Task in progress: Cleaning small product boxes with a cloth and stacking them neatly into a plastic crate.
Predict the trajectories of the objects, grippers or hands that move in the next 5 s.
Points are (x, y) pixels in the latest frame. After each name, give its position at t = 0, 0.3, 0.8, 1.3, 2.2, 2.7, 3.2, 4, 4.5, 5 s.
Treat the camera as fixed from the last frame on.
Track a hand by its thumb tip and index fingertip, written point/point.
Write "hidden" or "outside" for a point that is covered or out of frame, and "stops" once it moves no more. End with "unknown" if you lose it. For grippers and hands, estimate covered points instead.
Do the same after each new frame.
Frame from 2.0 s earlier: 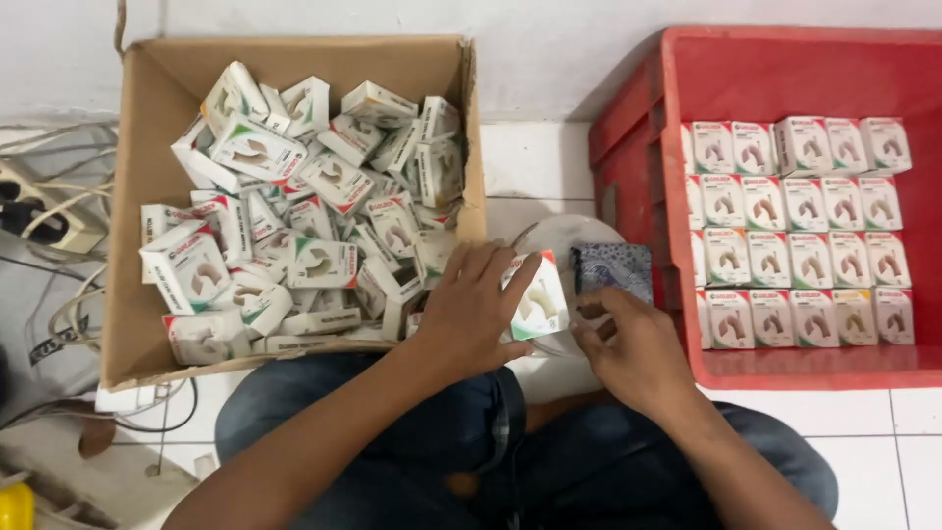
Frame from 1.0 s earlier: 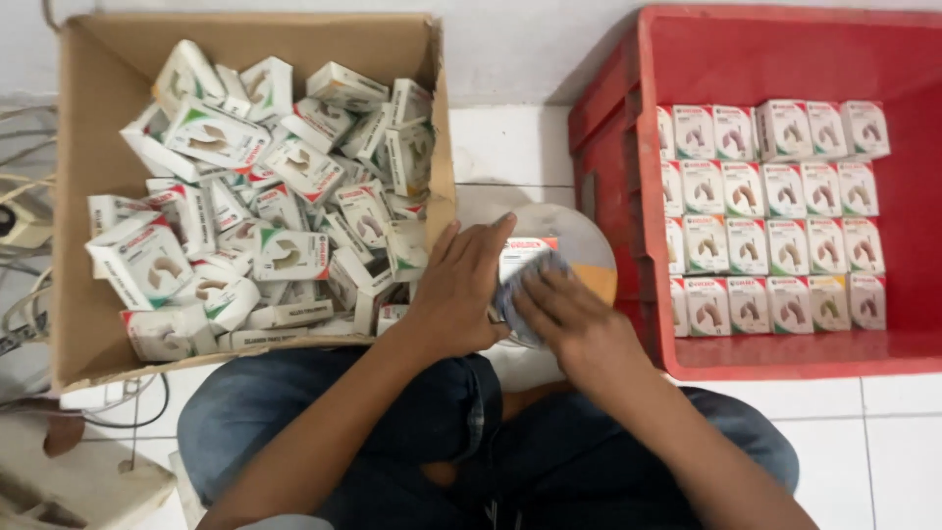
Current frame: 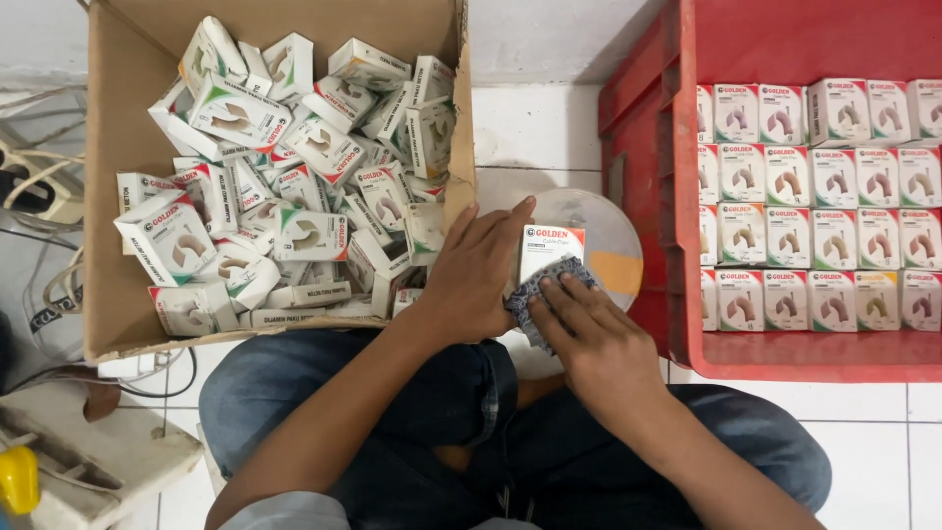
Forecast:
blue patterned cloth: (549, 299) (551, 246) (557, 244) (556, 242) (559, 300) (635, 254) (604, 226) (568, 287) (569, 291) (581, 299)
small white Golden product box: (552, 264) (545, 273) (549, 274) (550, 273) (559, 266) (589, 266) (596, 275) (575, 270) stops
left hand: (524, 309)/(528, 201) (526, 314)/(528, 199) (527, 314)/(533, 201) (530, 313)/(533, 201) (526, 310)/(535, 201) (591, 307)/(614, 205) (599, 319)/(591, 194) (543, 320)/(545, 230) (552, 327)/(550, 231) (554, 328)/(550, 230)
right hand: (553, 320)/(530, 304) (549, 269)/(529, 250) (560, 262)/(535, 244) (558, 261)/(533, 244) (584, 320)/(543, 314) (674, 283)/(642, 233) (634, 257)/(597, 229) (591, 311)/(558, 290) (588, 317)/(560, 295) (609, 332)/(574, 300)

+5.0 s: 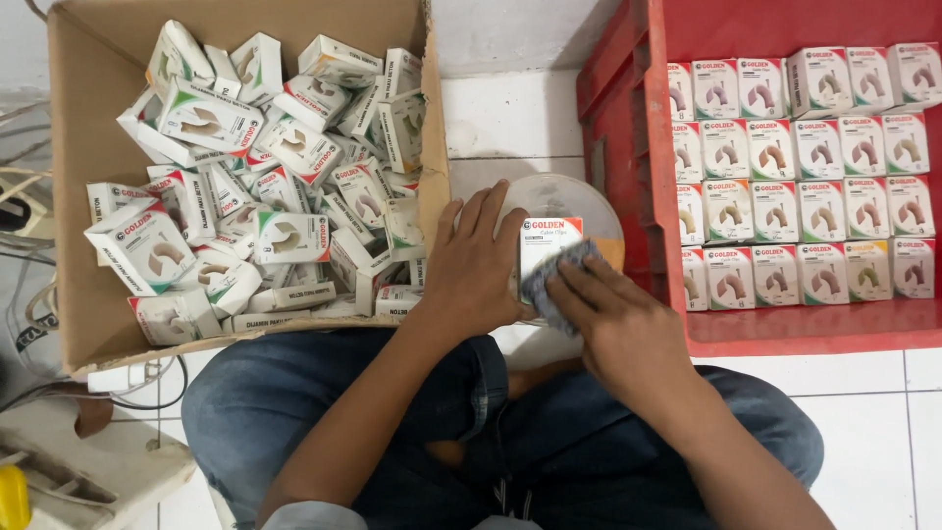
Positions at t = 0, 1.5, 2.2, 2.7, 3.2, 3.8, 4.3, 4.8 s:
blue patterned cloth: (559, 284) (570, 246) stops
small white Golden product box: (551, 256) (789, 127) (752, 91) (763, 84) (778, 81) (771, 86) stops
left hand: (533, 315)/(522, 216) (786, 202)/(762, 55) (763, 106)/(747, 102) (761, 100)/(766, 84) (775, 104)/(760, 71) (570, 15)/outside (308, 202)/(303, 157) (272, 227)/(266, 220)
right hand: (587, 315)/(550, 285) (848, 154)/(856, 138) (800, 113)/(794, 114) (742, 145)/(759, 117) (799, 142)/(777, 143) (896, 46)/(884, 13) (469, 172)/(462, 162) (285, 251)/(281, 206)

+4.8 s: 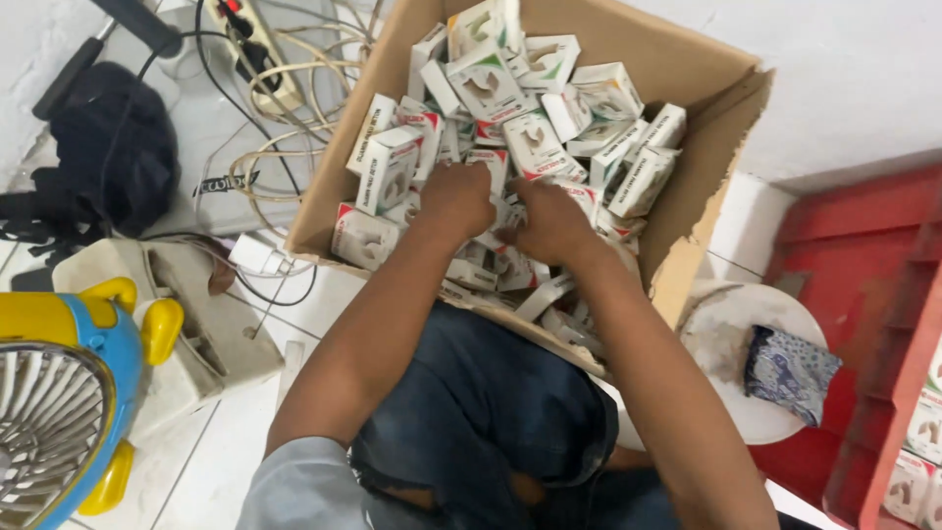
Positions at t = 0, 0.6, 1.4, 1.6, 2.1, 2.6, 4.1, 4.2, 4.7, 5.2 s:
blue patterned cloth: (790, 374) (790, 374) (791, 376) (817, 361) (758, 350) (762, 355) (761, 362) (761, 354) (748, 363) (765, 355)
small white Golden product box: hidden (564, 160) (744, 350) (737, 364) (734, 367) (740, 368) (745, 366) (742, 365) (736, 364) (744, 368)
left hand: (487, 202)/(481, 192) (528, 179)/(553, 118) (707, 391)/(759, 292) (695, 397)/(756, 311) (714, 404)/(756, 305) (707, 398)/(763, 310) (711, 403)/(766, 312) (707, 398)/(763, 312) stops
right hand: (498, 232)/(509, 189) (533, 185)/(585, 145) (793, 412)/(798, 359) (838, 399)/(852, 352) (774, 379)/(754, 346) (783, 384)/(760, 354) (784, 398)/(757, 364) (786, 389)/(755, 362) (772, 398)/(742, 368) (786, 396)/(763, 356)

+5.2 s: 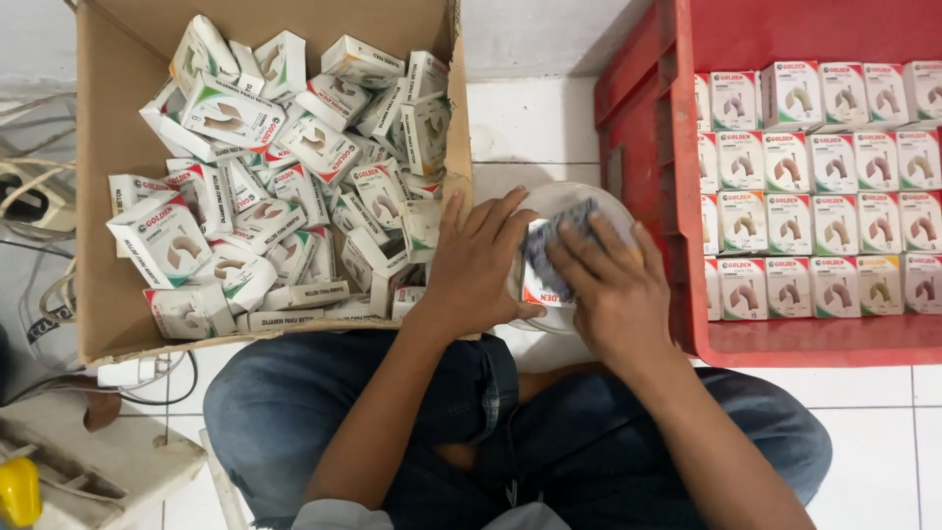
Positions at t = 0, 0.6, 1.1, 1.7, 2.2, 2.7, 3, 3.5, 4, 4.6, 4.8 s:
blue patterned cloth: (562, 244) (645, 255) (637, 229) (575, 266) (566, 288) (566, 288) (568, 248) (568, 241) (563, 243) (568, 297) (595, 302)
small white Golden product box: (551, 265) (577, 256) (577, 251) (567, 249) (569, 254) (569, 250) (561, 257) (560, 256) (555, 256) (569, 250) (569, 246)
left hand: (538, 312)/(535, 215) (585, 262)/(543, 234) (573, 225)/(517, 268) (536, 304)/(551, 201) (530, 307)/(546, 193) (529, 297)/(547, 189) (535, 303)/(546, 196) (536, 303)/(544, 192) (536, 302)/(543, 190) (529, 294)/(543, 196) (536, 293)/(549, 202)
right hand: (581, 275)/(551, 248) (660, 281)/(644, 247) (638, 262)/(643, 228) (586, 284)/(559, 273) (589, 312)/(552, 292) (585, 309)/(550, 288) (582, 274)/(555, 251) (580, 261)/(554, 246) (580, 262)/(549, 243) (598, 312)/(556, 302) (634, 312)/(584, 296)

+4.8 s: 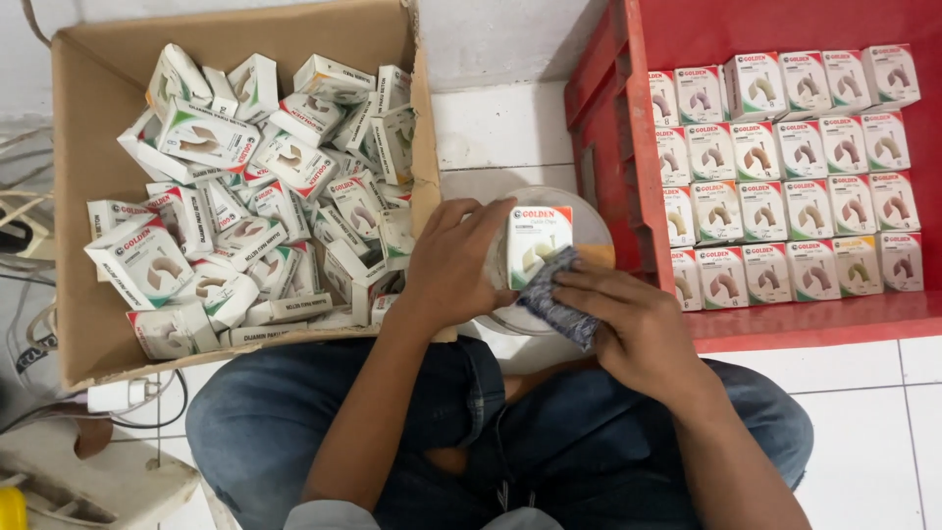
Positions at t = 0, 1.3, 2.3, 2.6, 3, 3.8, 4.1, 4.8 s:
blue patterned cloth: (561, 297) (526, 300) stops
small white Golden product box: (539, 246) (771, 78) (720, 85) (718, 86) (708, 90) stops
small white Golden product box: (141, 261) (141, 261) (141, 261) (141, 261) (141, 261) (141, 261) (124, 250) (176, 246)
left hand: (508, 294)/(513, 204) (748, 110)/(743, 100) (735, 112)/(698, 89) (738, 109)/(704, 65) (680, 129)/(727, 46) (299, 215)/(279, 168) (113, 264)/(36, 248) (108, 269)/(65, 247)
right hand: (600, 306)/(549, 292) (787, 109)/(805, 100) (709, 148)/(710, 141) (704, 153)/(708, 141) (753, 87)/(749, 74) (390, 208)/(370, 183) (255, 241)/(241, 221) (178, 244)/(155, 212)

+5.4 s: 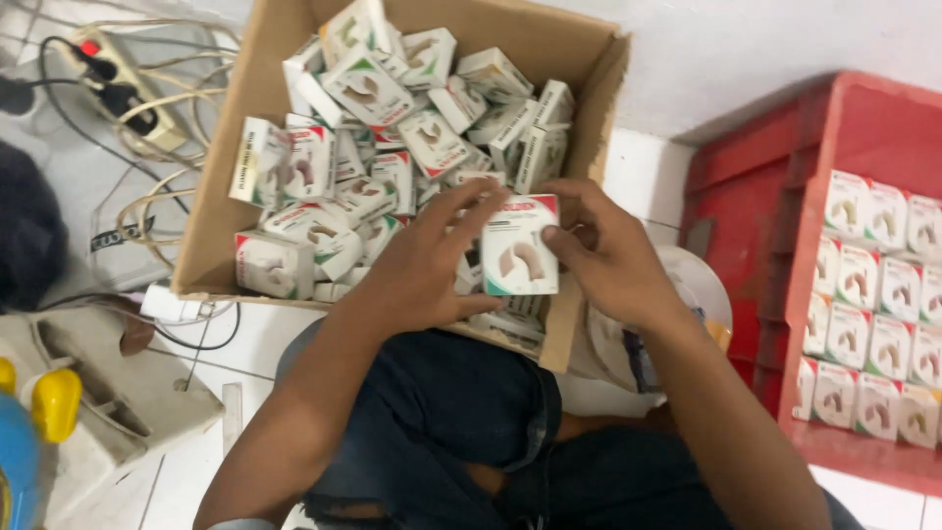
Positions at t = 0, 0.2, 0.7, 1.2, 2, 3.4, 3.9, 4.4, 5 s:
blue patterned cloth: (655, 358) (655, 358) (663, 345) (703, 326) (690, 310) (680, 299) (692, 306) (705, 318) (674, 294)
small white Golden product box: (520, 244) (583, 262) (662, 267) (662, 305) (663, 307) (655, 305) (658, 306) (664, 307) (642, 306)
left hand: (508, 304)/(505, 196) (577, 313)/(589, 212) (665, 317)/(695, 228) (657, 355)/(701, 248) (646, 348)/(700, 245) (637, 346)/(691, 246) stops
right hand: (555, 229)/(541, 183) (665, 282)/(675, 218) (683, 389)/(664, 348) (726, 355)/(710, 324) (710, 336)/(681, 310) (703, 323)/(673, 305) (716, 337)/(687, 311) (730, 349)/(697, 323) (676, 300)/(655, 292)

